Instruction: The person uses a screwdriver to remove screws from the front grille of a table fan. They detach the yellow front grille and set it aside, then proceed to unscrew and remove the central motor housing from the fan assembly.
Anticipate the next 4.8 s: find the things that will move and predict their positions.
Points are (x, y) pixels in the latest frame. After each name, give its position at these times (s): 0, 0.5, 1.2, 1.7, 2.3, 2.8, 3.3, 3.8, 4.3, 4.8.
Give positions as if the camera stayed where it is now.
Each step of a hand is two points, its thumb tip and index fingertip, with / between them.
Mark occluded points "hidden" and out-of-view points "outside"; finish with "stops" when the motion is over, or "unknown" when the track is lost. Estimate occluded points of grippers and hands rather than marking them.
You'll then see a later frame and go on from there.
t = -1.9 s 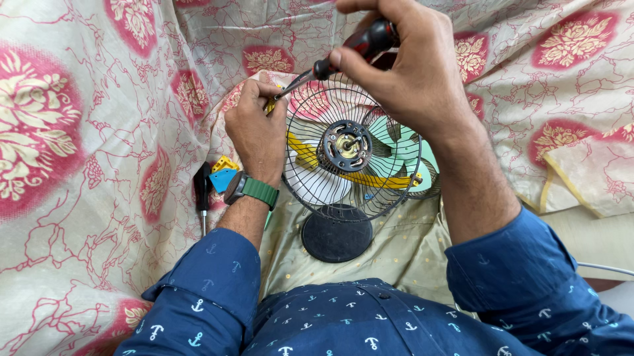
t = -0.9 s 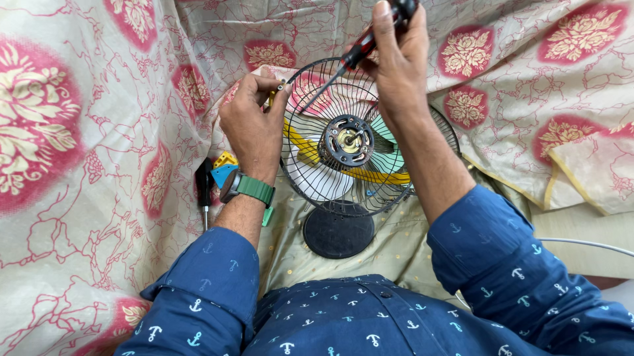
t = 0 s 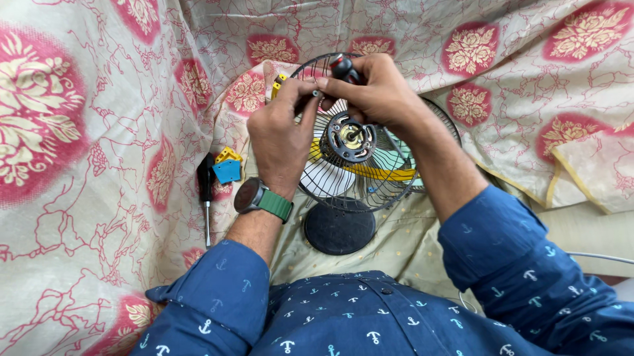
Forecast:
red and black screwdriver: (344, 69) (382, 99) (376, 136) (386, 143) (394, 141) (397, 140) (397, 138) (411, 133) (413, 172) (386, 185)
small yellow clamp piece: hidden hidden hidden hidden (360, 141) (366, 139) (364, 137) (353, 129) (359, 169) (363, 192)
left hand: (318, 95)/(311, 87) (343, 110)/(341, 101) (348, 134)/(348, 130) (358, 122)/(355, 123) (357, 126)/(353, 127) (365, 126)/(364, 124) (367, 123)/(364, 120) (355, 117)/(357, 118) (417, 212)/(413, 207) (359, 184)/(359, 189)
right hand: (321, 85)/(330, 97) (353, 104)/(359, 113) (352, 147)/(354, 145) (362, 144)/(360, 141) (375, 137)/(371, 137) (372, 141)/(374, 137) (370, 137)/(373, 139) (394, 123)/(394, 127) (394, 169)/(397, 176) (372, 188)/(378, 195)

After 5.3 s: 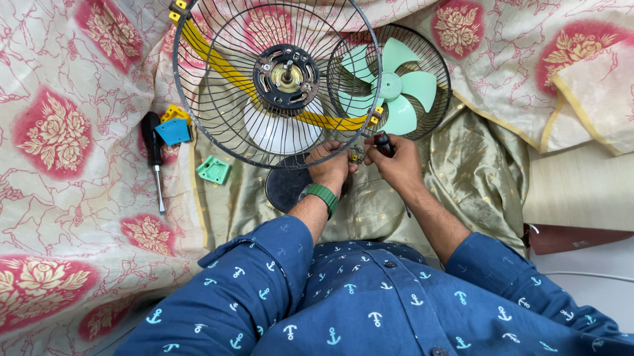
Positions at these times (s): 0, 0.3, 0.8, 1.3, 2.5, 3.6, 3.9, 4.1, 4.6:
red and black screwdriver: (385, 149) (395, 147) (401, 128) (388, 105) (449, 98) (454, 128) (451, 128) (454, 131) (449, 142)
wire fan grille with motor: (285, 76) (285, 76) (278, 88) (272, 86) (376, 26) (412, 37) (402, 50) (395, 62) (388, 90)
yellow curved bracket on white base: (277, 115) (277, 115) (277, 115) (277, 115) (267, 111) (212, 73) (204, 56) (209, 58) (208, 63)
left hand: (346, 144)/(347, 148) (337, 152)/(336, 147) (195, 139)/(241, 123) (188, 124)/(230, 105) (253, 102)/(244, 109) (171, 56)/(177, 72) (164, 44)/(171, 52) (179, 50)/(185, 57) (306, 182)/(276, 146)
right hand: (368, 149)/(367, 144) (373, 136)/(374, 141) (398, 64)/(369, 87) (356, 94)/(347, 91) (451, 62)/(431, 59) (464, 90)/(451, 84) (456, 98)/(441, 91) (453, 104)/(440, 96) (448, 119)/(435, 113)

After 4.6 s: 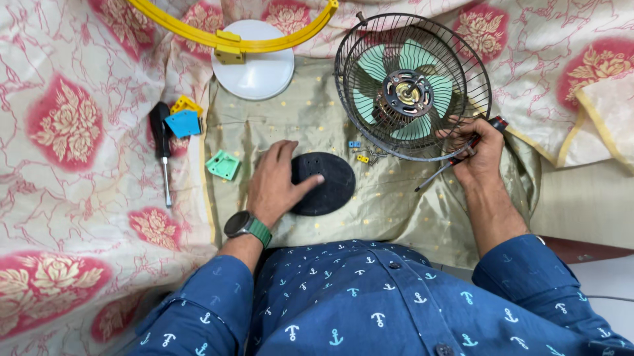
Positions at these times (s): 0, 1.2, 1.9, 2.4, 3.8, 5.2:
red and black screwdriver: (466, 150) (456, 156) (452, 154) (455, 153) (381, 166) (409, 93)
wire fan grille with motor: (408, 93) (390, 108) (379, 111) (378, 115) (301, 138) (303, 143)
black round base plate: (319, 184) (253, 119) (228, 106) stops
left hand: (319, 180)/(292, 142) (279, 145)/(219, 105) (269, 135)/(257, 102) (272, 169)/(277, 159) (220, 134)/(236, 132) (294, 154)/(278, 124)
right hand: (466, 126)/(454, 120) (453, 135)/(440, 127) (445, 133)/(430, 127) (447, 134)/(433, 126) (363, 153)/(354, 146) (391, 88)/(399, 71)

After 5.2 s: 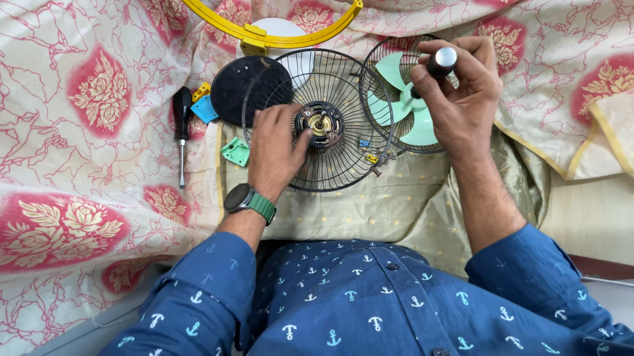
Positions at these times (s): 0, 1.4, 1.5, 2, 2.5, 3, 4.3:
red and black screwdriver: (430, 75) (366, 81) (365, 83) (364, 83) (361, 86) (352, 93) (345, 101)
wire fan grille with motor: (319, 124) (316, 113) (316, 113) (314, 110) (314, 111) (314, 114) (310, 120)
left hand: (309, 134)/(297, 102) (323, 140)/(317, 108) (323, 140)/(317, 108) (314, 125)/(314, 96) (316, 124)/(315, 117) (327, 138)/(325, 125) (315, 138)/(290, 83)
right hand: (413, 69)/(422, 53) (367, 80)/(374, 49) (367, 82)/(373, 52) (364, 82)/(372, 53) (356, 88)/(367, 59) (339, 98)/(363, 76) (339, 106)/(353, 72)

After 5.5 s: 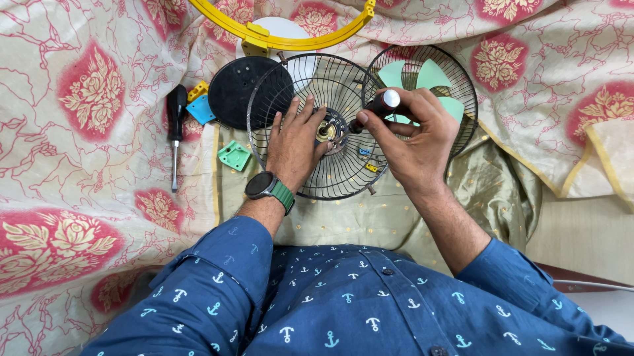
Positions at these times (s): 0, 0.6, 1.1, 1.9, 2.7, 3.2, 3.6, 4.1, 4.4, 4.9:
left hand: (329, 149)/(324, 109) (330, 149)/(327, 109) (332, 149)/(329, 108) (330, 149)/(328, 107) (331, 148)/(332, 107) (325, 141)/(320, 115) (335, 151)/(334, 138) stops
right hand: (364, 113)/(380, 93) (373, 113)/(381, 68) (372, 112)/(387, 77) (382, 103)/(386, 74) (386, 113)/(386, 81) (380, 109)/(393, 70) (387, 115)/(389, 71) (366, 115)/(382, 66) (362, 125)/(371, 91) (364, 124)/(373, 98)

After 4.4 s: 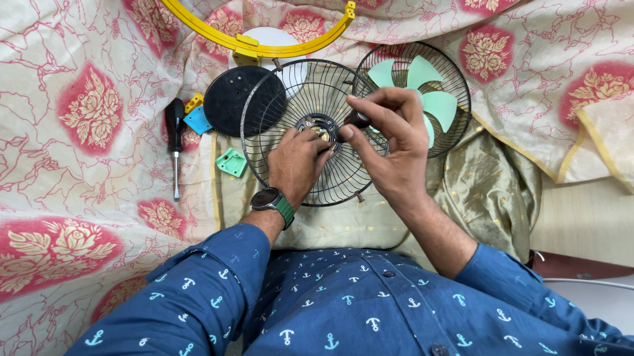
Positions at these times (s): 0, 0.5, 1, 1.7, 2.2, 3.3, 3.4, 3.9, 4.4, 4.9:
red and black screwdriver: (357, 120) (354, 127) (356, 125) (357, 121) (355, 122) (361, 122) (363, 123) (369, 123) (357, 128) (371, 128)
right hand: (346, 131)/(352, 97) (349, 129)/(355, 104) (364, 118)/(363, 96) (358, 121)/(372, 85) (350, 125)/(358, 94) (367, 134)/(360, 86) (364, 134)/(361, 86) (343, 130)/(358, 98) (340, 145)/(345, 99) (344, 135)/(348, 100)

